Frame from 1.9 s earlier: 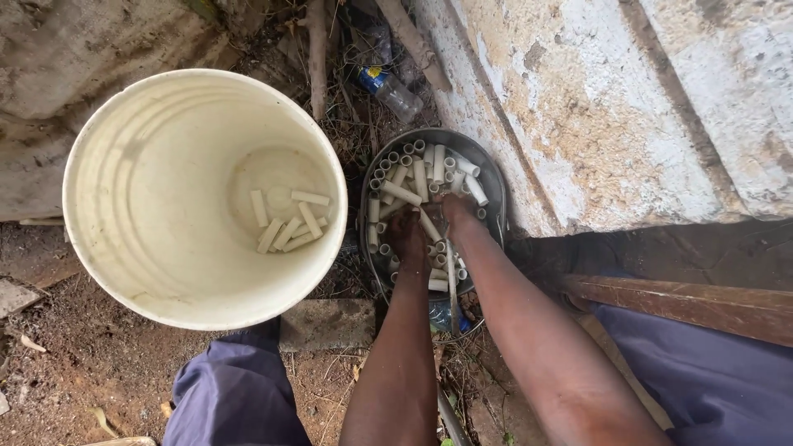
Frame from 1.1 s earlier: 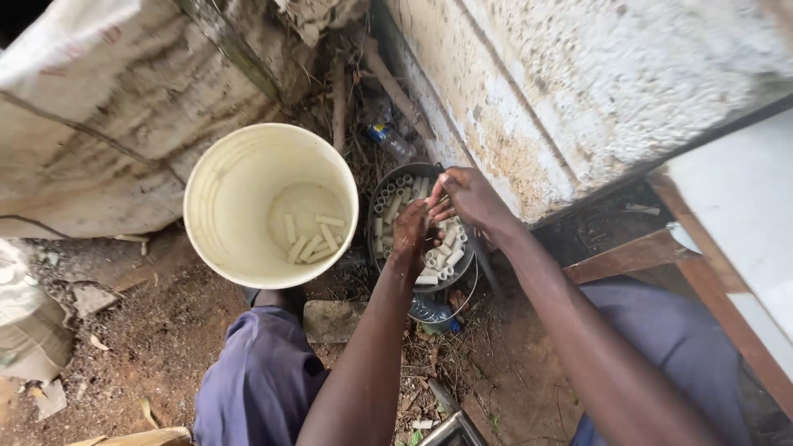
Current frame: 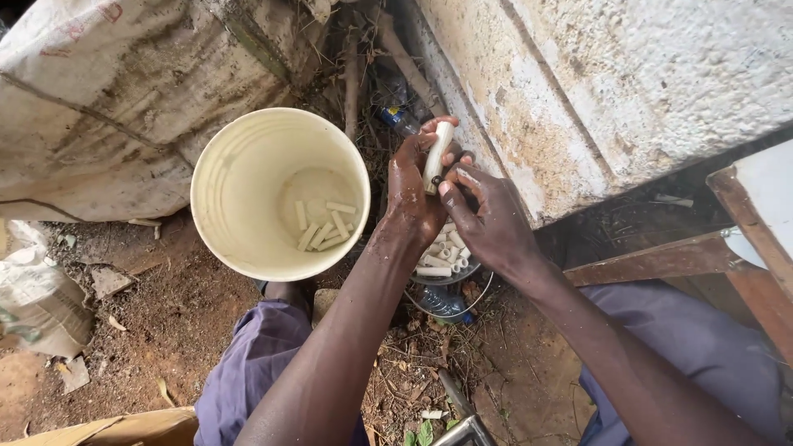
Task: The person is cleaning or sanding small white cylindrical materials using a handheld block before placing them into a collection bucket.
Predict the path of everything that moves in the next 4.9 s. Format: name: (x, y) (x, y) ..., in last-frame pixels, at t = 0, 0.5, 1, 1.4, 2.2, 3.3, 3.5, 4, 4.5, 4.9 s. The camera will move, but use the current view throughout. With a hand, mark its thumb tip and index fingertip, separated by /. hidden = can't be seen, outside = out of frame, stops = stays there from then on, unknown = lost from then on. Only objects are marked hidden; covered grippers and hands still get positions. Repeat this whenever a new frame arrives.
short white plastic tube: (437, 155) (434, 156) (435, 158) (438, 156) (421, 154) (429, 160) (430, 159) (425, 162) (406, 160) (412, 152)
long flat metal blade: (543, 263) (552, 250) (554, 252) (560, 258) (510, 276) outside outside outside (636, 212) (636, 212)
left hand: (432, 138)/(453, 119) (432, 139)/(451, 120) (432, 142)/(452, 123) (434, 142)/(454, 123) (463, 146)/(445, 132) (449, 151)/(447, 151) (450, 153)/(449, 151) (433, 150)/(442, 150) (415, 158)/(420, 155) (416, 157)/(426, 153)
right hand: (442, 183)/(438, 202) (441, 188)/(440, 202) (444, 191)/(438, 204) (443, 189)/(441, 203) (461, 189)/(447, 192) (722, 305)/(665, 288) (673, 280)/(611, 230) (641, 256)/(596, 201) (432, 237)/(418, 226) (421, 226)/(419, 232)

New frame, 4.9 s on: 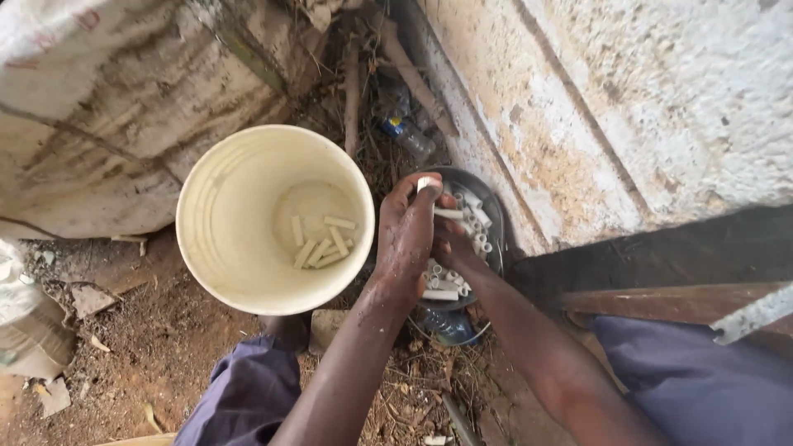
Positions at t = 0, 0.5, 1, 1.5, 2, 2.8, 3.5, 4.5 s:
short white plastic tube: (428, 187) (430, 195) (435, 198) (443, 195) (423, 219) (475, 235) (469, 199) (459, 206)
dark red sanding block: hidden hidden hidden hidden (465, 253) (516, 220) (501, 190) (498, 186)
left hand: (433, 194)/(442, 187) (439, 198)/(443, 190) (439, 197)/(436, 191) (447, 198)/(449, 192) (421, 203)/(429, 196) (473, 209)/(482, 199) (461, 179)/(471, 165) (446, 178)/(452, 172)
right hand: (427, 251)/(425, 257) (477, 212)/(489, 210) (437, 255)/(439, 256) (446, 238)/(443, 238) (476, 228)/(468, 236) (511, 230)/(511, 209) (498, 199)/(479, 187) (498, 199)/(491, 179)

